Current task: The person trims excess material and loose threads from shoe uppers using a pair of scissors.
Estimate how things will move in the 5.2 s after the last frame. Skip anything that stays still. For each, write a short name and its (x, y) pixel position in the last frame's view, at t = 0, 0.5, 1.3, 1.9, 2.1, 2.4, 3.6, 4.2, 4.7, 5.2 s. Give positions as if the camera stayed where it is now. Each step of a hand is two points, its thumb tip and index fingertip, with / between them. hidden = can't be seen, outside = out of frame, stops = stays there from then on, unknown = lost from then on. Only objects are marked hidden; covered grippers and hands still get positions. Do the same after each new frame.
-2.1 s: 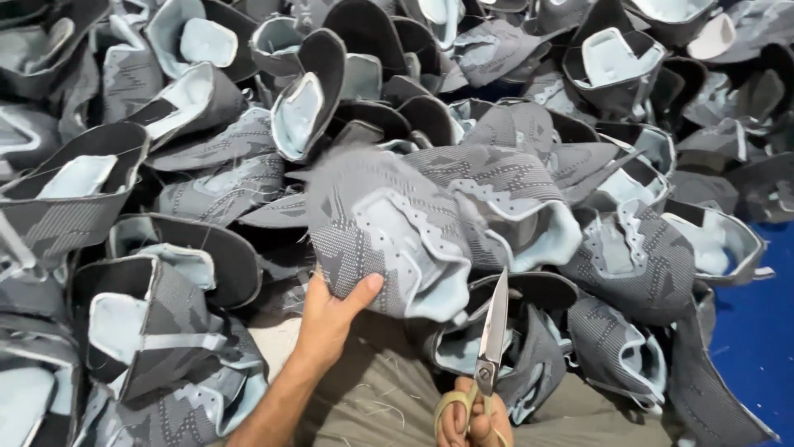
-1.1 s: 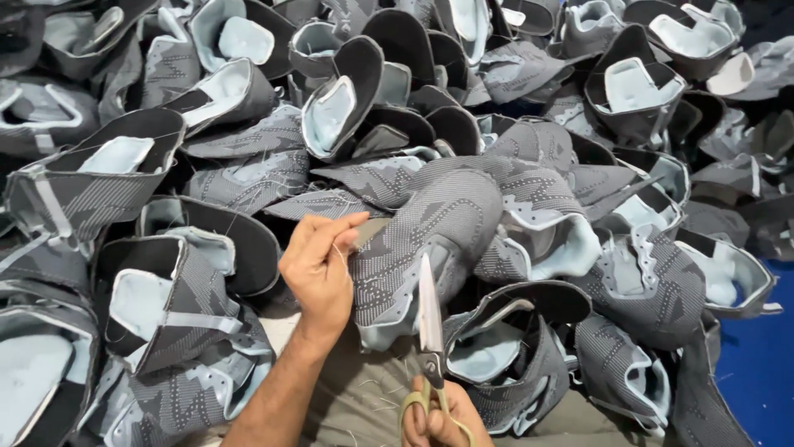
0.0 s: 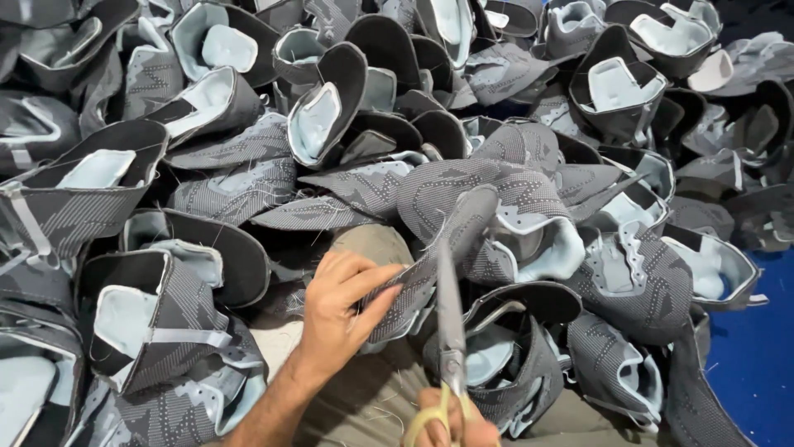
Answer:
yellow-handled scissors: (453, 366) (472, 378) (486, 348) (459, 368) (437, 377) (467, 371) (482, 368) (481, 366) (459, 366) (405, 345)
gray knit shoe upper: (416, 276) (429, 268) (378, 240) (375, 234) (377, 233) (382, 246) (382, 246) (361, 227) (398, 256) (410, 254)
left hand: (396, 289)/(396, 267) (405, 303)/(412, 282) (451, 287)/(435, 248) (420, 260)/(413, 258) (405, 260)/(398, 263) (265, 203)/(276, 193) (370, 281)/(364, 257) (324, 270)/(315, 253) (386, 355)/(381, 372) (360, 250)/(358, 244)
right hand: (485, 420)/(444, 434) (475, 430)/(450, 437) (489, 387)/(466, 405) (478, 421)/(446, 426) (479, 401)/(435, 402) (495, 422)/(457, 436) (483, 407)/(460, 416) (461, 401)/(453, 412) (449, 407)/(437, 400) (433, 369)/(403, 401)

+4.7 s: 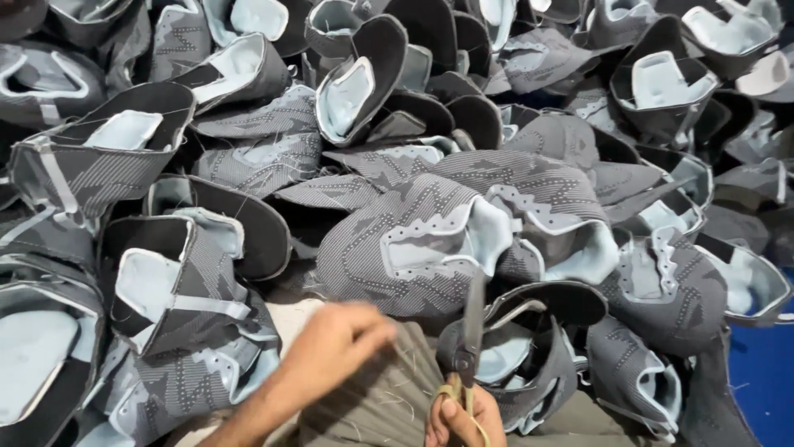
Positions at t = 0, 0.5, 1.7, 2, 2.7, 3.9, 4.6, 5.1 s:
yellow-handled scissors: (464, 363) (412, 339) (418, 360) (416, 353) (414, 355) (418, 350) (419, 350) (421, 315)
gray knit shoe upper: (409, 248) (421, 247) (413, 250) (414, 251) (399, 251) (372, 210) (367, 213) (368, 217)
left hand: (392, 348)/(386, 365) (372, 240)/(370, 234) (371, 263)/(363, 261) (347, 253)/(344, 258) (307, 232)/(298, 225) (420, 245)/(434, 233) (409, 218)/(412, 214) (400, 218)/(398, 215)
right hand: (452, 403)/(439, 395) (440, 365)/(407, 395) (462, 394)/(422, 417) (448, 390)/(411, 405) (452, 391)/(407, 404) (418, 384)/(414, 414) (424, 389)/(415, 410) (453, 353)/(416, 372)

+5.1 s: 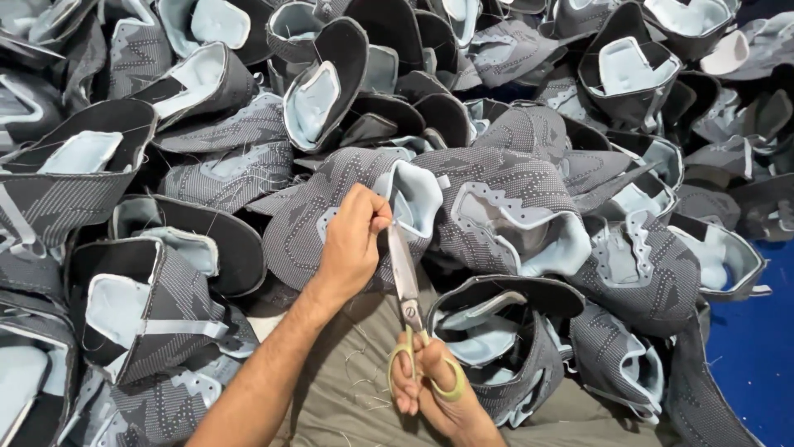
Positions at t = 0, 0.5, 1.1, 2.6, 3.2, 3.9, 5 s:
yellow-handled scissors: (411, 313) (419, 351) (436, 350) (451, 356) (457, 369) (440, 342) (417, 282)
gray knit shoe upper: (351, 217) (364, 224) (376, 224) (388, 254) outside stops
gray knit shoe upper: (502, 214) (502, 214) (502, 214) (502, 214) (502, 214) (317, 128) (179, 172)
left hand: (383, 216)/(380, 214) (306, 228)/(277, 207) (387, 330)/(383, 315) (350, 233)/(350, 228) (454, 243)/(473, 147) (299, 186)/(330, 194) (205, 264)/(271, 241)
right hand: (443, 350)/(408, 370) (465, 402)/(414, 402) (436, 406)/(425, 407) (435, 395)/(433, 397) (438, 406)/(436, 400) (435, 384)/(428, 386) (417, 309)/(406, 333)

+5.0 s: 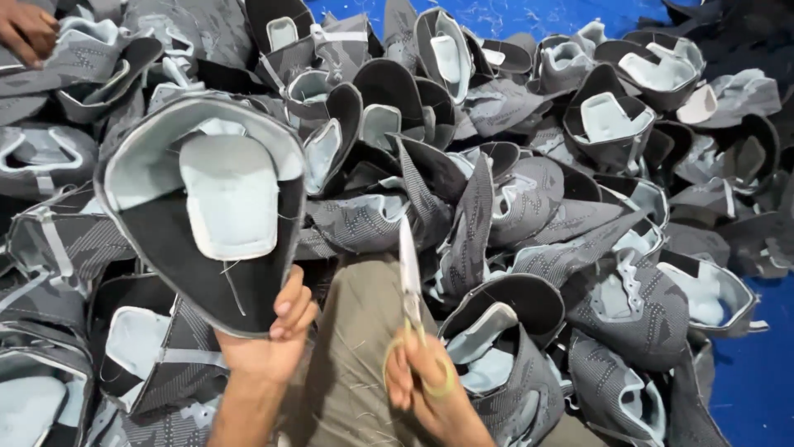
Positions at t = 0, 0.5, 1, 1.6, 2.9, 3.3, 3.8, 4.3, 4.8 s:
yellow-handled scissors: (412, 308) (429, 366) (416, 374) (418, 369) (426, 364) (432, 362) (421, 351) (418, 334) (446, 369)
gray knit shoe upper: (208, 205) (389, 248) (394, 249) (391, 250) (389, 248) (395, 246) (390, 248) stops
left hand: (220, 288)/(279, 268) (383, 306)/(352, 255) (374, 287)/(368, 280) (355, 269)/(355, 254) (385, 257)/(382, 249) (403, 259)/(400, 247) (389, 253)/(383, 248) (389, 254)/(382, 249) (361, 264)/(330, 249)
right hand: (412, 334)/(402, 358) (418, 402)/(417, 414) (432, 412)/(419, 431) (439, 405)/(424, 425) (439, 409)/(424, 417) (445, 401)/(422, 413) (433, 391)/(418, 403) (430, 364)/(417, 386) (456, 420)/(436, 421)

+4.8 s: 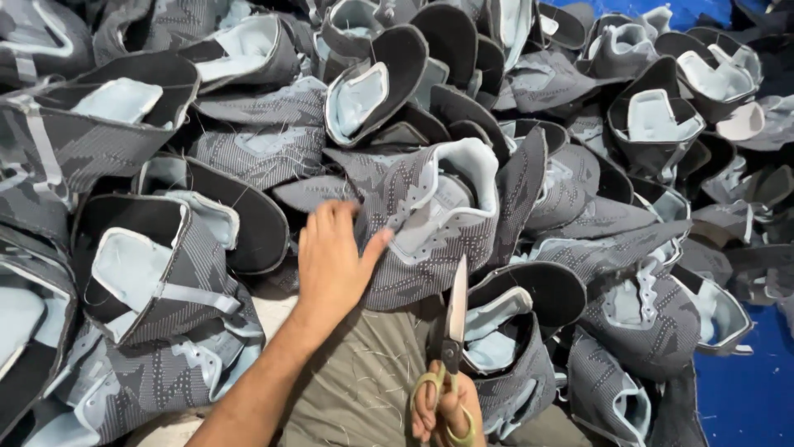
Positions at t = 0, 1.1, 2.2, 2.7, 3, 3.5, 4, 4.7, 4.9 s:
yellow-handled scissors: (450, 351) (424, 349) (427, 358) (447, 360) (434, 338) (431, 336) (446, 352) (454, 327) (452, 337)
gray knit shoe upper: (422, 221) (436, 244) (432, 241) (428, 244) (426, 245) (423, 244) (427, 249) (431, 248) (432, 244)
left hand: (386, 233)/(355, 211) (378, 257)/(375, 254) (384, 258)/(381, 255) (431, 267)/(415, 240) (411, 242)/(404, 242) (402, 243)/(396, 245) (436, 253)/(423, 236) (409, 233)/(408, 234) (430, 248)/(429, 235)
right hand: (456, 404)/(431, 399) (462, 385)/(418, 400) (465, 396)/(418, 410) (476, 414)/(431, 415) (460, 375)/(426, 394) (461, 373)/(424, 389) (456, 393)/(431, 404) (466, 364)/(439, 379) (467, 377)/(441, 391)

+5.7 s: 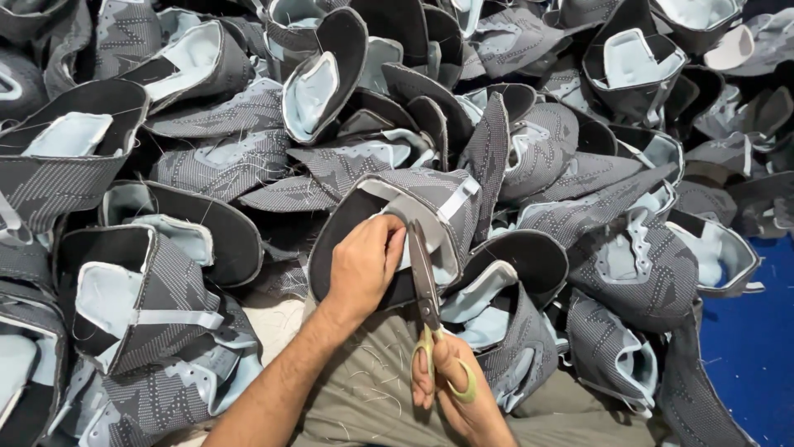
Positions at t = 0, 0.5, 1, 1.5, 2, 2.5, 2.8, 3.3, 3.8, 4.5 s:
yellow-handled scissors: (429, 310) (431, 317) (438, 344) (445, 341) (418, 358) (402, 363) (409, 363) (409, 368) (406, 355) (415, 362)
left hand: (405, 232)/(397, 227) (395, 235)/(387, 231) (307, 221)/(291, 204) (342, 246)/(337, 247) (353, 292)/(349, 279) (335, 282)/(345, 270) (355, 284)/(347, 275) (358, 284)/(349, 281) (358, 282)/(347, 275) (346, 280)/(337, 275)
right hand: (448, 345)/(424, 367) (451, 354)/(427, 375) (457, 389)/(429, 394) (446, 379)/(434, 389) (442, 400)/(415, 409) (434, 398)/(418, 422) (439, 399)/(419, 420) (440, 406)/(417, 422) (444, 391)/(415, 412) (452, 402)/(413, 410)

